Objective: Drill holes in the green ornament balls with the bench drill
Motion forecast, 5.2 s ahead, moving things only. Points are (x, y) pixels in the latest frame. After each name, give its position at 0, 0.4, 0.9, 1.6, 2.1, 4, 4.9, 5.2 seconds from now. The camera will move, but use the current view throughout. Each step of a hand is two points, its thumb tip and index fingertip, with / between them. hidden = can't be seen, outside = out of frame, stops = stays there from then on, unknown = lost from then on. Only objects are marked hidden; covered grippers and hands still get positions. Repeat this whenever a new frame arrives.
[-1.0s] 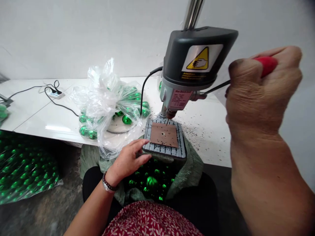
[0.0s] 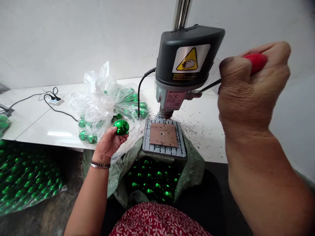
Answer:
drill feed lever with red knob: (254, 63) (250, 63) (253, 62) (251, 78) (238, 105) (250, 58) (250, 47) (249, 46)
green ornament ball: (121, 127) (154, 130) (158, 130) (164, 131) (163, 131) hidden hidden hidden
left hand: (119, 126)/(124, 125) (158, 132)/(156, 127) unknown
right hand: (231, 61)/(235, 65) (226, 59)/(240, 64) (232, 57)/(248, 63) (232, 72)/(238, 79) (220, 99)/(225, 103) (221, 55)/(227, 62) (223, 45)/(245, 52) (225, 41)/(247, 50)

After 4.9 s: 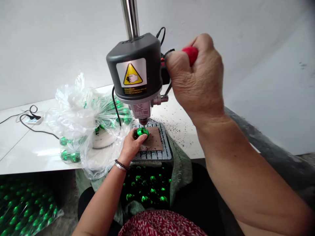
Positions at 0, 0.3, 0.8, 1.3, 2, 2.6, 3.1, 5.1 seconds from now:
drill feed lever with red knob: (190, 56) (188, 54) (191, 60) (196, 90) (195, 90) (196, 99) (191, 115) (191, 59)
left hand: (144, 135)/(142, 131) (147, 140)/(142, 130) (148, 142)/(145, 131) (149, 142)/(145, 130) (150, 141)/(145, 128) (152, 140)/(147, 129) (151, 141)/(146, 130) (111, 140)/(112, 135)
right hand: (168, 54)/(187, 60) (169, 50)/(187, 59) (170, 57)/(186, 64) (178, 86)/(183, 92) (176, 86)/(182, 92) (178, 95)/(181, 98) (175, 110)/(180, 112) (173, 56)/(175, 63)

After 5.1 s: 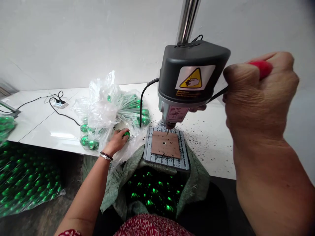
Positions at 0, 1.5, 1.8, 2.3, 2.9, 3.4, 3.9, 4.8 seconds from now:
drill feed lever with red knob: (259, 69) (257, 68) (257, 68) (256, 67) (259, 67) (257, 103) (246, 126) (230, 141)
green ornament ball: (126, 134) (157, 141) (159, 138) (161, 138) (165, 140) stops
left hand: (128, 136)/(129, 132) (162, 142)/(157, 136) (164, 140)/(161, 135) (165, 139)/(161, 133) (169, 146)/(166, 134) stops
right hand: (238, 65)/(232, 71) (230, 62)/(253, 73) (231, 59)/(256, 72) (232, 57)/(258, 70) (232, 58)/(257, 71) (235, 97)/(247, 102) (225, 118)/(233, 123) (217, 129)/(221, 128)

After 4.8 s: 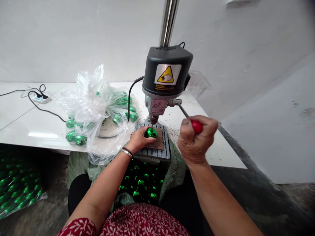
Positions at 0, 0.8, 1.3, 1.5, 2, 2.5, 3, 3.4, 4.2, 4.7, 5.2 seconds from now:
drill feed lever with red knob: (195, 127) (214, 79) (215, 79) (213, 80) (210, 80) (211, 78) (211, 78) (212, 80) (207, 108) (202, 118) (203, 118)
green ornament ball: hidden hidden (114, 124) (108, 136) (139, 139) (144, 132) (147, 132) (151, 132) stops
right hand: (187, 117)/(190, 117) (194, 76)/(200, 78) (192, 75)/(200, 79) (193, 77)/(200, 79) (193, 75)/(201, 78) (192, 73)/(205, 78) (196, 74)/(209, 79) (196, 75)/(208, 81) (194, 102)/(199, 105) (190, 112)/(194, 114) (191, 109)/(194, 111)

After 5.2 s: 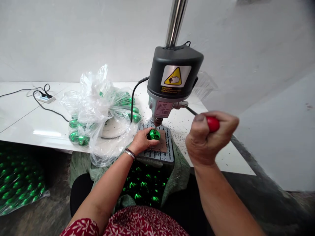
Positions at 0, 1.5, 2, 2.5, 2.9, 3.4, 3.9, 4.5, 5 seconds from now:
drill feed lever with red knob: (212, 124) (224, 80) (222, 81) (222, 79) (221, 80) (222, 79) (222, 79) (222, 102) (212, 122)
green ornament ball: hidden (117, 125) (142, 137) (150, 134) (150, 134) (149, 131) (152, 134) (154, 136) (154, 136)
left hand: (158, 142)/(155, 130) (126, 127)/(124, 120) (145, 135)/(143, 132) (154, 135)/(151, 131) (155, 135)/(151, 131) (153, 130)/(150, 127) (156, 137)/(153, 128) (158, 139)/(155, 130) (158, 140)/(154, 129)
right hand: (199, 114)/(202, 116) (203, 74)/(211, 80) (206, 73)/(211, 80) (207, 72)/(211, 79) (204, 73)/(213, 79) (202, 72)/(221, 79) (203, 71)/(222, 79) (207, 97)/(216, 100) (198, 115)/(204, 117)

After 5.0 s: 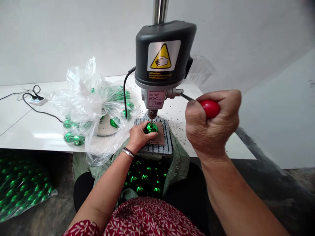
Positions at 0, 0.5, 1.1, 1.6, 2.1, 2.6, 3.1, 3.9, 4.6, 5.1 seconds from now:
drill feed lever with red knob: (209, 109) (199, 122) (218, 79) (219, 81) (219, 79) (215, 79) (215, 81) (213, 100) (196, 123) (219, 58)
green ornament ball: (151, 129) (151, 129) (148, 137) hidden hidden hidden hidden hidden hidden hidden
green ornament ball: (114, 122) (114, 122) (114, 122) (114, 124) (110, 131) (144, 127) (148, 127) (151, 129) (151, 129) (147, 138)
left hand: (156, 134)/(151, 123) (156, 134)/(151, 123) (153, 145)/(149, 132) (111, 126)/(113, 122) (114, 132)/(113, 125) (148, 127)/(145, 124) (152, 131)/(147, 121) (154, 135)/(149, 124) (155, 135)/(150, 124) (151, 145)/(148, 132)
right hand: (193, 103)/(199, 104) (185, 114)/(190, 116) (197, 75)/(204, 75) (194, 78)/(204, 77) (196, 77)/(206, 75) (197, 72)/(204, 75) (199, 73)/(205, 78) (195, 95)/(201, 98) (183, 118)/(189, 118) (198, 54)/(204, 60)

